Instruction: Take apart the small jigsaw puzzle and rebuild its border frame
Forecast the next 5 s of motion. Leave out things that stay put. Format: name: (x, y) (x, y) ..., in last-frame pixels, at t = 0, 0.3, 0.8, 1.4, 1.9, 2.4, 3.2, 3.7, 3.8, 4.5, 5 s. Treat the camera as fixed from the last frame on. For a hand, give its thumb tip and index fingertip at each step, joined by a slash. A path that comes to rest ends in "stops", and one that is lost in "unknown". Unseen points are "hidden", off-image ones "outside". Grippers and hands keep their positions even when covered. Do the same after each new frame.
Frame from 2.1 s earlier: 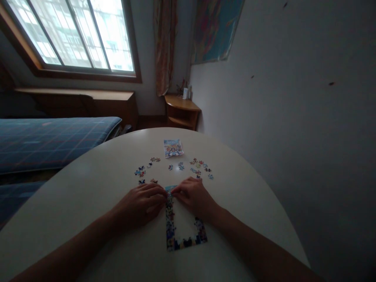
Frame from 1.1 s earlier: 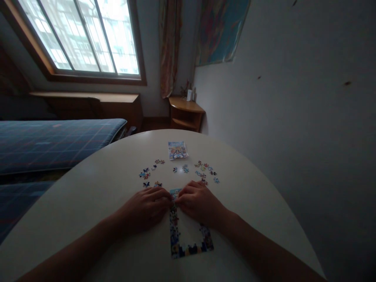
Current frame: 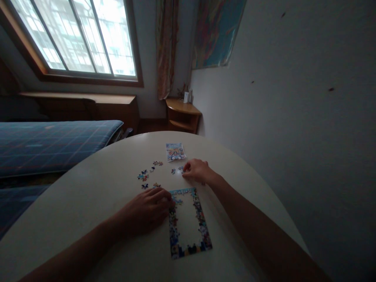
light blue jigsaw piece: (184, 172) (184, 174) (185, 196) (183, 199) stops
light blue jigsaw piece: (181, 168) (181, 168) (181, 168) (181, 168) (181, 168) (181, 168) (181, 168) (180, 168) (180, 168) (183, 172) (189, 191)
right hand: (184, 175)/(184, 172) (185, 177)/(180, 173) (184, 196)/(182, 195) (185, 200)/(182, 200) (183, 205)/(181, 200) (184, 206)/(181, 199) (185, 202)/(181, 200) (182, 170)/(182, 165) (182, 171)/(182, 166) (185, 177)/(181, 172) (189, 191)/(191, 191)

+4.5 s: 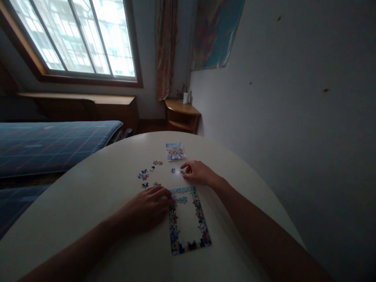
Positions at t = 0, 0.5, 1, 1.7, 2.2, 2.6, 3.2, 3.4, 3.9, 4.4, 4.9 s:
light blue jigsaw piece: (183, 171) (189, 189) (188, 196) stops
right hand: (185, 176)/(181, 171) (189, 189)/(191, 190) (189, 197)/(189, 197) (198, 195)/(195, 194) (195, 205)/(188, 197) (193, 201)/(189, 193) (190, 200)/(188, 195) (190, 200)/(187, 194) (190, 200)/(186, 199) (190, 202)/(189, 202) (197, 179)/(194, 172)

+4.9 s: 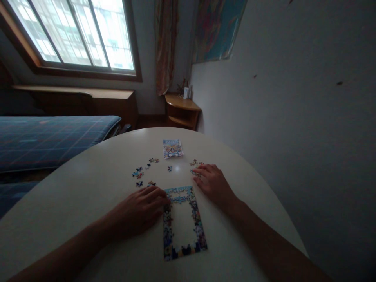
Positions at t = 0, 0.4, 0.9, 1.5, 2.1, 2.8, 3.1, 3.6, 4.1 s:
sky blue jigsaw piece: (193, 172) (193, 180) (204, 191) stops
sky blue jigsaw piece: (211, 178) (211, 178) (211, 178) (211, 178) (211, 178) (216, 185) (215, 184) (211, 183) (198, 178)
right hand: (195, 178)/(192, 171) (194, 183)/(192, 184) (207, 190)/(200, 185) (206, 196)/(204, 189) (220, 187)/(219, 179) (221, 186)/(212, 184) (216, 187)/(215, 184) (211, 185)/(207, 179) (198, 180)/(197, 176)

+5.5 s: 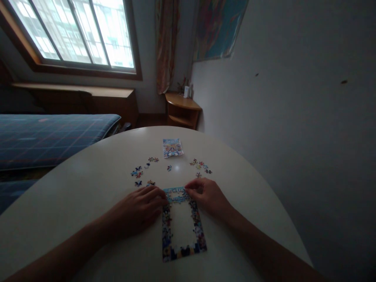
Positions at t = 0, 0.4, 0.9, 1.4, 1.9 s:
sky blue jigsaw piece: hidden hidden hidden (202, 194) (181, 192)
right hand: (186, 191)/(184, 189) (190, 191)/(184, 188) (196, 192)/(188, 191) (205, 196)/(205, 195) (183, 191)/(182, 192)

